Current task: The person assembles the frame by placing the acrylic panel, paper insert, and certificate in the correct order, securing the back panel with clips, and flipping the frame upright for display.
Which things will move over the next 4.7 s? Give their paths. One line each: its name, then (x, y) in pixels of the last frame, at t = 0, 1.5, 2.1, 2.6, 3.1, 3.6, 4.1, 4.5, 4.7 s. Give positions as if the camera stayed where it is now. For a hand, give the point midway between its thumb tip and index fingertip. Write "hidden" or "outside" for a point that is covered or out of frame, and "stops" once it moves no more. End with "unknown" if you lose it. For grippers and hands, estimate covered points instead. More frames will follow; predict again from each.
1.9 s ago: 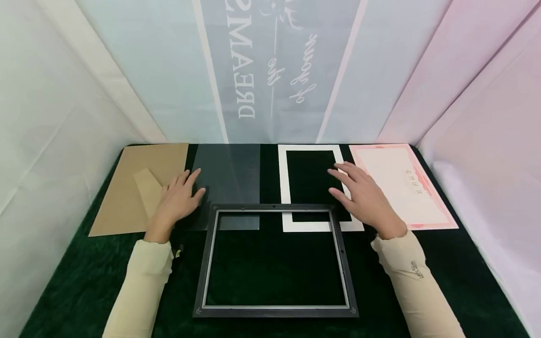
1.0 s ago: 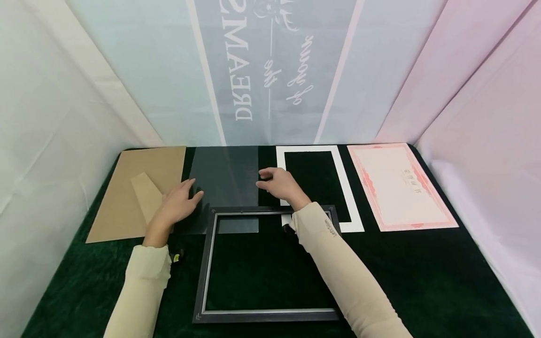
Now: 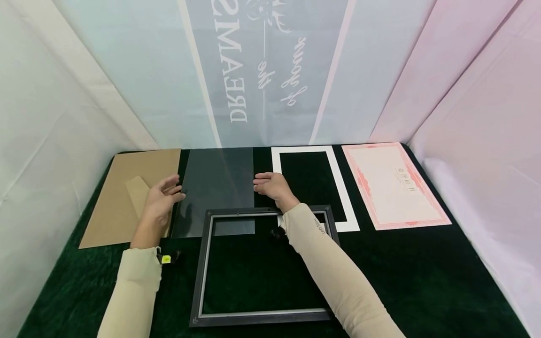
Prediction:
clear acrylic panel: (218, 189) (219, 182) (216, 176) (216, 169) (216, 163) (213, 155) (211, 150) (213, 149) (216, 150)
left hand: (181, 184) (181, 186) (180, 181) (179, 177) (178, 174) (174, 171) (171, 166) (174, 167) (177, 168)
right hand: (257, 182) (255, 179) (255, 168) (256, 164) (258, 159) (257, 153) (258, 148) stops

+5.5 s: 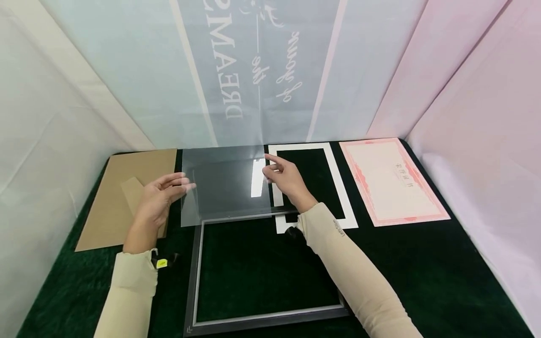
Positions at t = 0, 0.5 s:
clear acrylic panel: (225, 170) (237, 178)
left hand: (187, 180) (201, 186)
right hand: (267, 162) (280, 165)

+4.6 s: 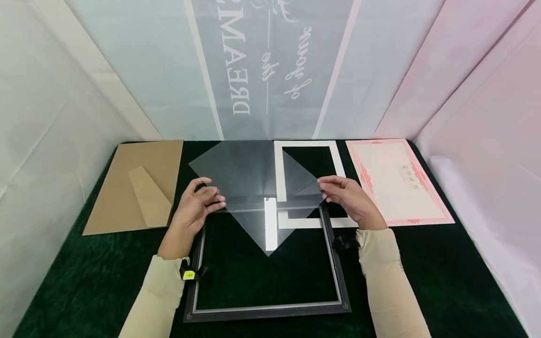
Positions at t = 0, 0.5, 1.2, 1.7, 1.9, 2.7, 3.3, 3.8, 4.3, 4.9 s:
clear acrylic panel: (260, 182) (259, 184) (271, 197) (267, 207) (266, 210) (267, 216) (266, 218) (271, 221) (269, 232) (269, 247)
left hand: (215, 184) (216, 187) (206, 185) (211, 188) (212, 193) (216, 204) (210, 226) (214, 232) (210, 239) (208, 254)
right hand: (324, 185) (325, 187) (334, 186) (333, 189) (332, 190) (332, 190) (335, 211) (334, 208) (336, 219) (338, 233)

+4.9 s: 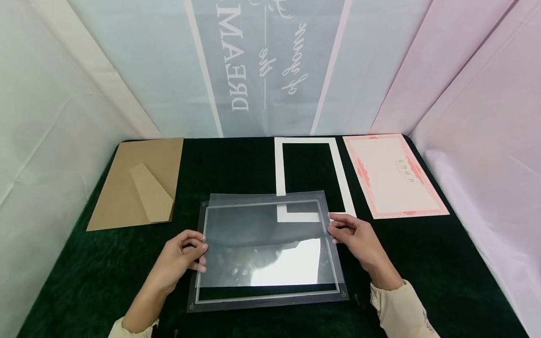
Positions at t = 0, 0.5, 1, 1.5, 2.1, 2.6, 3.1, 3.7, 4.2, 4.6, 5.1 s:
clear acrylic panel: (267, 238) (266, 244) (266, 248) (266, 250) (266, 248) (267, 247) (267, 244) (263, 229) stops
black picture frame: (266, 249) (266, 249) (266, 249) (265, 250) (266, 249) (267, 248) (266, 245) (263, 229) stops
left hand: (208, 245) (208, 251) (205, 256) (202, 253) (202, 242) (201, 237) (200, 231) (203, 216) stops
right hand: (334, 224) (334, 227) (332, 231) (331, 232) (330, 233) (331, 227) (331, 223) (327, 212) (343, 197) (353, 190) (364, 187)

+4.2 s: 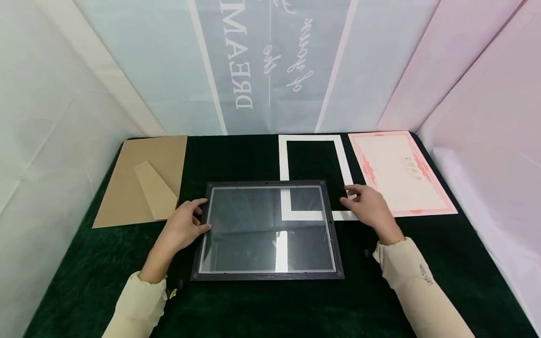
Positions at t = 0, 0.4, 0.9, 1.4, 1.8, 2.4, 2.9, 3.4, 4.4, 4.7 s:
white paper mat border: (316, 176) (316, 175) (325, 174) (337, 173) (349, 170) (357, 174) (369, 165) (372, 166) (339, 167) (327, 167)
left hand: (208, 214) (209, 215) (210, 214) (209, 214) (210, 215) (210, 214) (210, 214) (210, 214) (213, 203) (220, 195)
right hand: (348, 196) (358, 189) (370, 185) (384, 185) (399, 182) (404, 182) (414, 178) (419, 180) (385, 175) (373, 173)

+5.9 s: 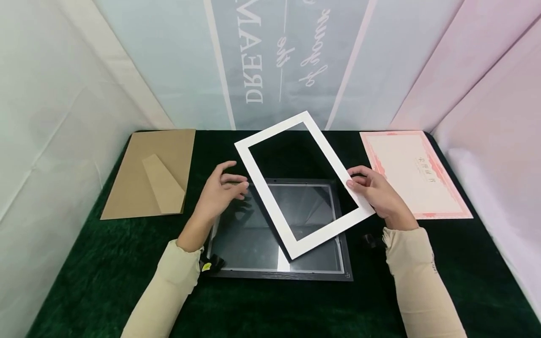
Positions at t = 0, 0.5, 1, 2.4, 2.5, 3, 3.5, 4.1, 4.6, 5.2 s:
white paper mat border: (302, 181) (295, 189) (293, 195) (276, 166) (275, 166) (281, 162) (287, 164) (286, 177) (282, 188) (277, 207)
left hand: (244, 172) (232, 166) (231, 169) (214, 165) (215, 165) (218, 166) (222, 169) (224, 166) (224, 179) (219, 199)
right hand: (352, 178) (345, 182) (343, 185) (351, 170) (350, 171) (351, 164) (356, 161) (356, 164) (349, 172) (342, 188)

